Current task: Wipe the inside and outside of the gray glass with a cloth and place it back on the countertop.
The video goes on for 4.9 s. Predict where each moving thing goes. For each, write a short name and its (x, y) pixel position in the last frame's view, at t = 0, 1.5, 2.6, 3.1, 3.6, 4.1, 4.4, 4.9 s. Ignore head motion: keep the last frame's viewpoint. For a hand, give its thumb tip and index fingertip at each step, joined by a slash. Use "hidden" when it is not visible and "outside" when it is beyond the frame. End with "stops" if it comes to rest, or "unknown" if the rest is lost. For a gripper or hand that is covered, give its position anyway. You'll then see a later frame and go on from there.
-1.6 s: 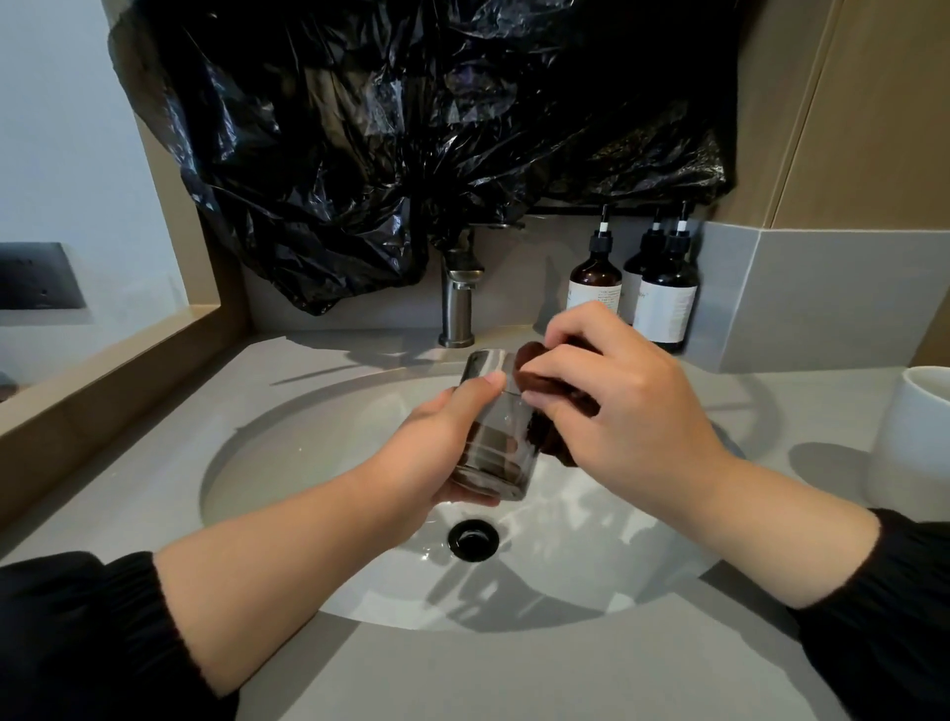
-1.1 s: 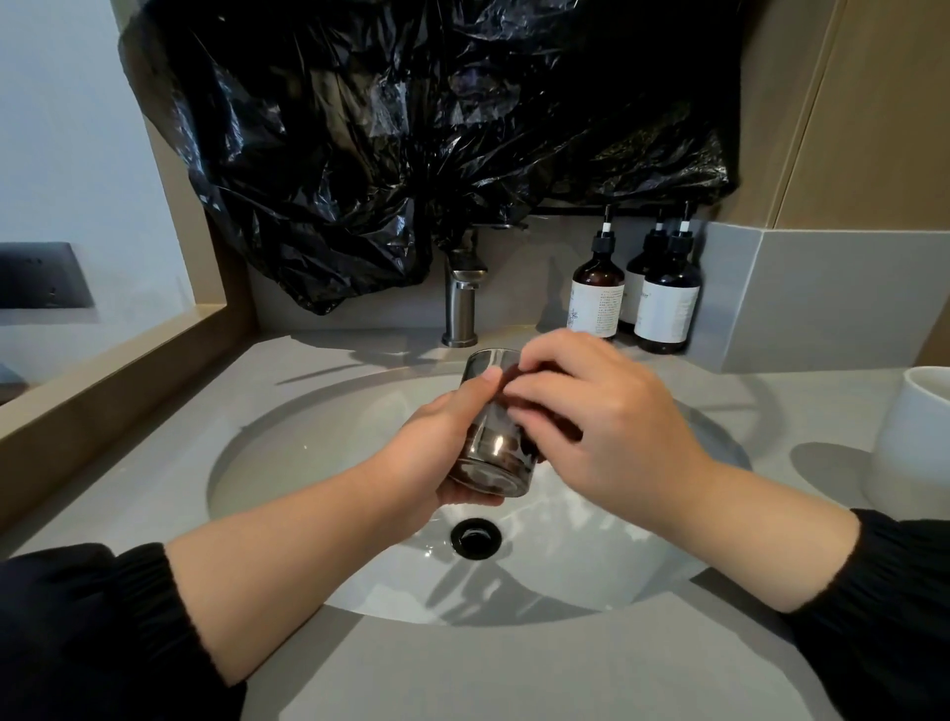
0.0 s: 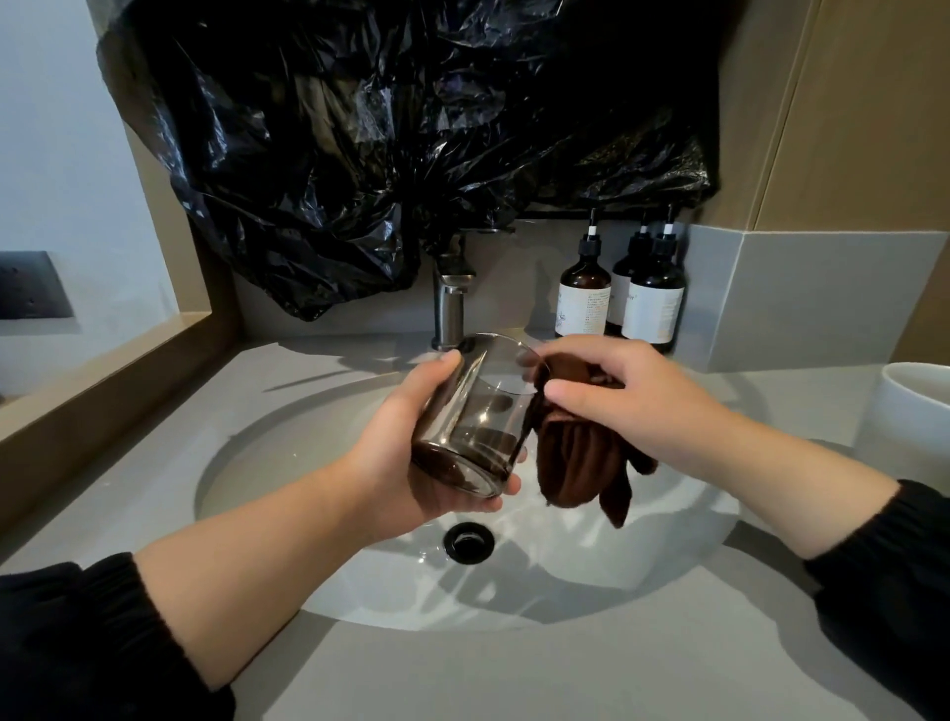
gray tinted glass: (479, 415) (486, 416) (525, 360) (480, 383) (491, 442) (493, 445) (484, 446) (494, 453)
brown cloth: (583, 442) (549, 420) (590, 459) (561, 504) (562, 441) (568, 436) (561, 458) (567, 467)
left hand: (466, 358)/(532, 417) (487, 374)/(515, 409) (472, 387)/(480, 367) (524, 437)/(491, 353) (536, 485)/(512, 417) (527, 484)/(501, 423) (519, 483)/(494, 419) (534, 488)/(510, 423)
right hand: (539, 388)/(516, 375) (535, 379)/(532, 376) (572, 369)/(573, 382) (521, 406)/(509, 451) (529, 384)/(526, 377) (536, 398)/(519, 371) (539, 430)/(524, 433) (540, 422)/(528, 421)

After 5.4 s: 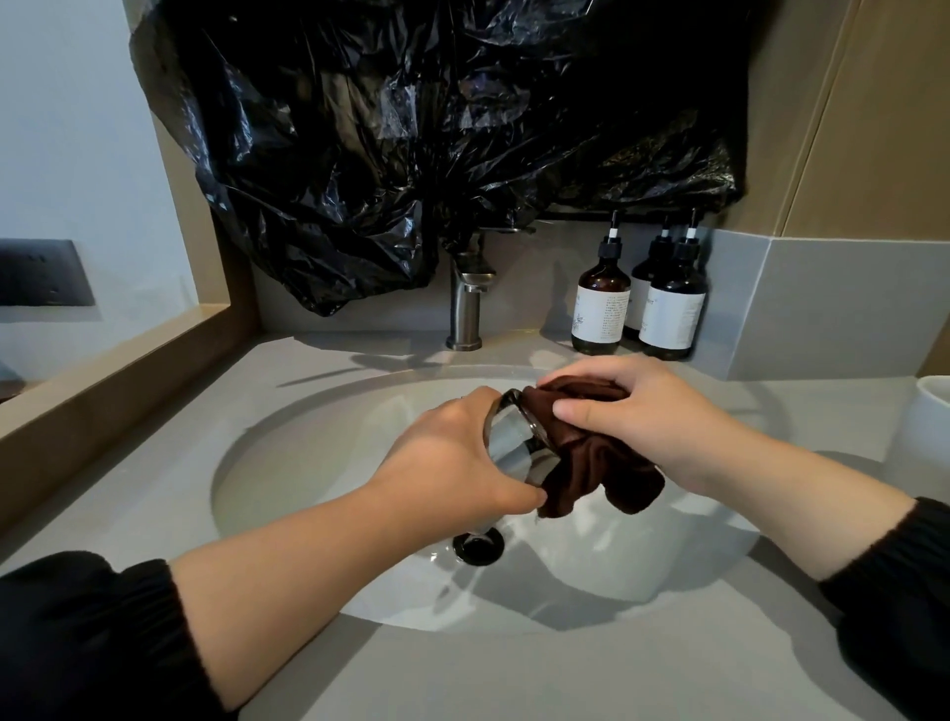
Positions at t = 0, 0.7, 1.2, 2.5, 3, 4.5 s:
gray tinted glass: (509, 446) (498, 450) (462, 402) (490, 415) (500, 411) (499, 420)
brown cloth: (592, 450) (544, 414) (568, 491) (613, 484) (604, 429) (588, 466)
left hand: (548, 484)/(521, 413) (538, 479)/(507, 420) (478, 362)/(489, 400) (510, 472)/(485, 380) (524, 469)/(495, 394) (525, 475)/(503, 394)
right hand: (549, 408)/(533, 395) (521, 394)/(503, 385) (505, 453)/(508, 416) (575, 441)/(571, 450) (623, 307)/(612, 320) (559, 436)/(524, 406)

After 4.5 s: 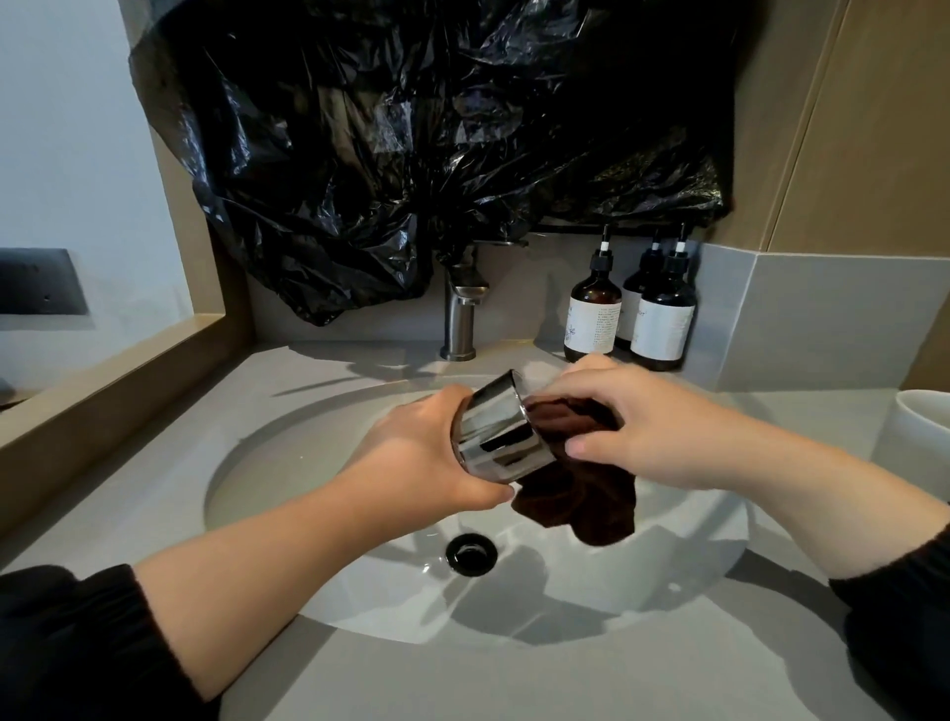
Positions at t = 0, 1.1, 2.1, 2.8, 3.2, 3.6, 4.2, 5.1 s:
gray tinted glass: (491, 433) (505, 449) (478, 413) (495, 428) (503, 439) (498, 441) (504, 463) (513, 479)
brown cloth: (579, 479) (586, 544) (608, 479) (575, 525) (627, 440) (634, 500) (660, 528) (629, 563)
left hand: (517, 487)/(496, 407) (501, 494)/(506, 400) (492, 460)/(479, 357) (511, 485)/(501, 380) (518, 497)/(516, 392) (518, 500)/(515, 412) (509, 517)/(511, 429) (520, 530)/(516, 451)
right hand: (551, 449)/(517, 419) (531, 456)/(499, 441) (570, 413)/(536, 372) (512, 451)/(525, 454) (583, 398)/(589, 375) (541, 441)/(531, 417) (566, 488)/(551, 500) (575, 489)/(584, 526)

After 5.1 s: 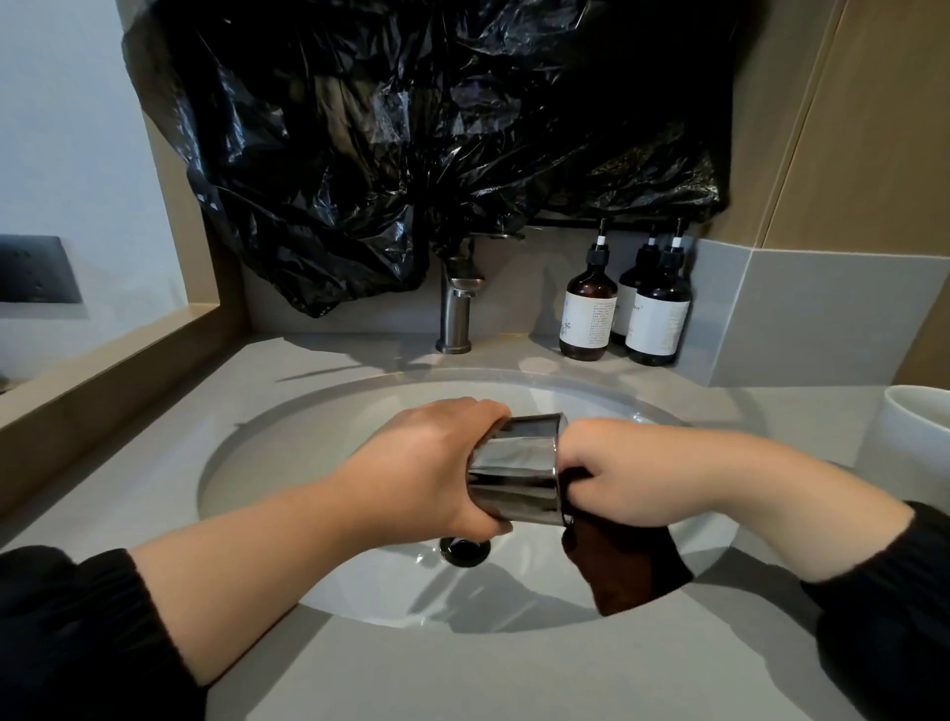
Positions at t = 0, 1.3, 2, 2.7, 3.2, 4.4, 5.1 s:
gray tinted glass: (506, 470) (490, 449) (511, 436) (498, 416) (507, 422) (508, 412) (762, 373)
brown cloth: (619, 553) (587, 499) (582, 513) (582, 485) (555, 507) (651, 452) outside
left hand: (512, 521)/(509, 443) (506, 502)/(498, 409) (466, 462)/(491, 377) (455, 425)/(479, 351) (485, 431)/(492, 352) (547, 438)/(505, 408) (811, 390)/(739, 370)
right hand: (567, 480)/(575, 516) (524, 451)/(534, 415) (529, 449)/(498, 433) (550, 432)/(536, 417) (526, 420)/(492, 406) (650, 397)/(600, 359) outside

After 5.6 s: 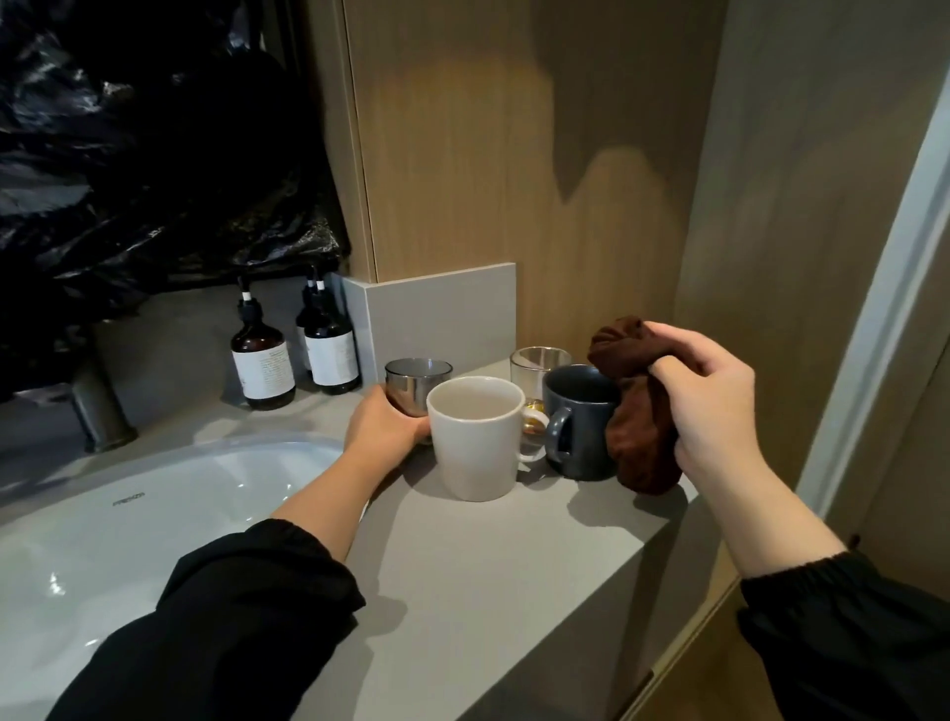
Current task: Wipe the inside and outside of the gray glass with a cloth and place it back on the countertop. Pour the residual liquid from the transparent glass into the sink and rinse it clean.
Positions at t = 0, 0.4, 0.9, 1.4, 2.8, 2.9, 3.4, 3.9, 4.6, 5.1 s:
gray tinted glass: (419, 395) (420, 402) hidden hidden (394, 411) stops
brown cloth: (638, 407) (602, 448) (600, 446) (669, 394) hidden hidden hidden hidden hidden hidden
clear glass: (537, 382) (537, 382) (537, 382) (537, 382) (271, 341) (199, 386) (142, 500) (177, 528) (101, 501) (60, 525)
left hand: (449, 422)/(416, 404) (424, 429)/(407, 376) (500, 438)/(480, 344) (543, 355)/(546, 313) (277, 336)/(252, 308) (200, 386)/(175, 363) (114, 493)/(98, 483) (132, 575)/(115, 536) (24, 464)/(123, 483) (65, 472)/(26, 496)
right hand: (653, 358)/(638, 323) (605, 406)/(577, 371) (600, 406)/(578, 372) (686, 355)/(683, 322) (273, 392)/(297, 297) (192, 442)/(212, 340) (127, 500)/(162, 452) (149, 525)/(172, 487) (55, 549)/(113, 476) (83, 340)/(77, 288)

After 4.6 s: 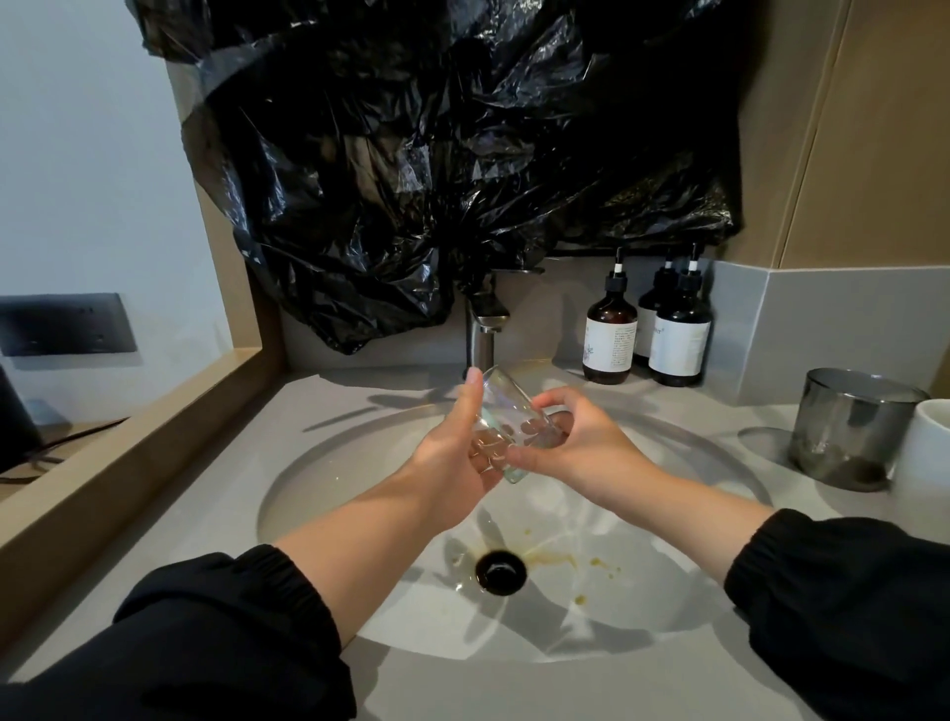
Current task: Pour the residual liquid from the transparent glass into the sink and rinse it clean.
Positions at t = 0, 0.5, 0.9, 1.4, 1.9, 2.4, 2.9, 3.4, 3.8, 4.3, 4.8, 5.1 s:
clear glass: (512, 424) (472, 433) (474, 435) (466, 431) (464, 431) (465, 435) (485, 423) (511, 418) (497, 424) (484, 427) (516, 416) (513, 421)
left hand: (487, 376)/(523, 414) (500, 391)/(453, 402) (502, 397)/(458, 392) (491, 388)/(458, 390) (489, 391)/(456, 394) (489, 394)/(451, 403) (494, 381)/(481, 414) (489, 387)/(487, 406) (458, 436)/(471, 440) (451, 431)/(458, 436) (520, 431)/(477, 390) (506, 431)/(479, 385)
right hand: (495, 452)/(524, 405) (516, 285)/(517, 241) (528, 271)/(518, 260) (546, 262)/(518, 253) (545, 260)/(519, 255) (537, 262)/(519, 251) (515, 442)/(516, 411) (506, 427)/(530, 407) (485, 416)/(515, 379) (473, 401)/(516, 394) (533, 384)/(539, 420) (530, 388)/(525, 436)

